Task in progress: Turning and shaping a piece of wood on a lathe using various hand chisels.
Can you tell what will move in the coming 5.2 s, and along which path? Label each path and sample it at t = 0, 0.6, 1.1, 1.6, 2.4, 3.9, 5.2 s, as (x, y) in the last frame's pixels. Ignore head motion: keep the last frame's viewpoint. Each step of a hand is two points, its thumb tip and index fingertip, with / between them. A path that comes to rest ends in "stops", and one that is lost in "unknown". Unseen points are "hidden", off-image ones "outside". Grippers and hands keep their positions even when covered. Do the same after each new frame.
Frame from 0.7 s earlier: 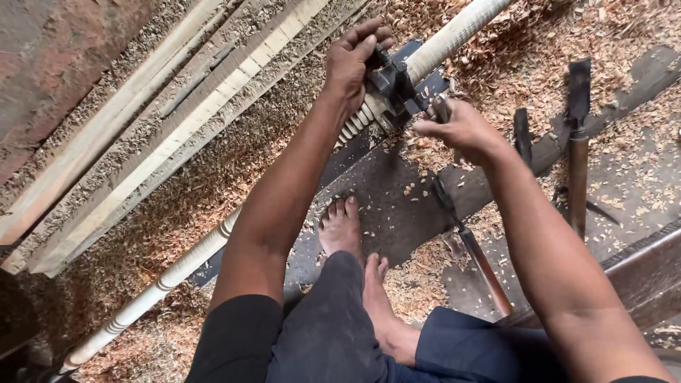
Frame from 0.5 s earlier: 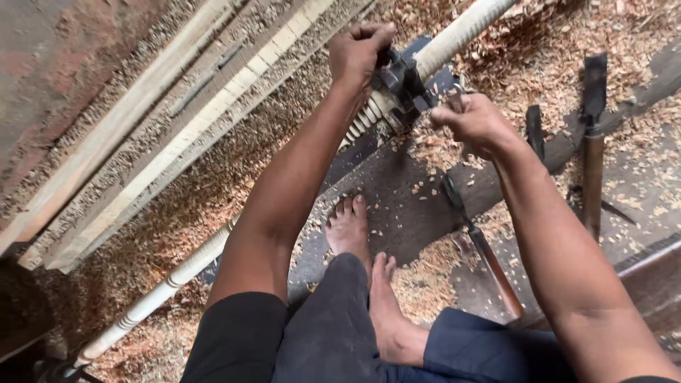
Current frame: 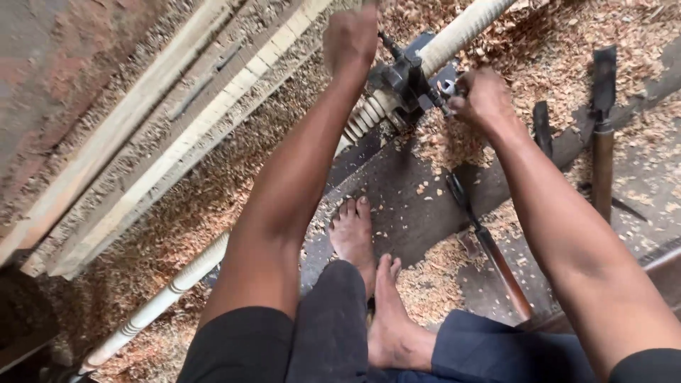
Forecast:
black metal lathe steady rest: (408, 81) (432, 76) (410, 88) (404, 89) (404, 88) (407, 101) (333, 140)
left hand: (382, 3)/(368, 41) (457, 109)/(430, 57) (385, 62)/(374, 26) (386, 5)/(382, 20) (381, 29)/(388, 5) (417, 111)/(400, 80) (334, 163)/(317, 116)
right hand: (448, 100)/(454, 87) (425, 77)/(417, 74) (455, 88)/(441, 103) (437, 125)/(443, 132) (439, 108)/(433, 116) (405, 98)/(398, 100) (340, 128)/(333, 126)

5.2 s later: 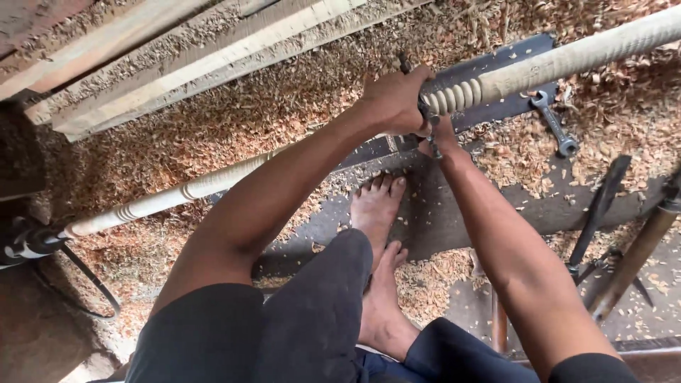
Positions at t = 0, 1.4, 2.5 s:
black metal lathe steady rest: (418, 111) (388, 132) (416, 122)
left hand: (424, 136)/(428, 78) (394, 159)/(405, 108) (389, 170)/(383, 159)
right hand: (425, 102)/(418, 96) (389, 126)/(387, 128) (433, 147)/(431, 130)

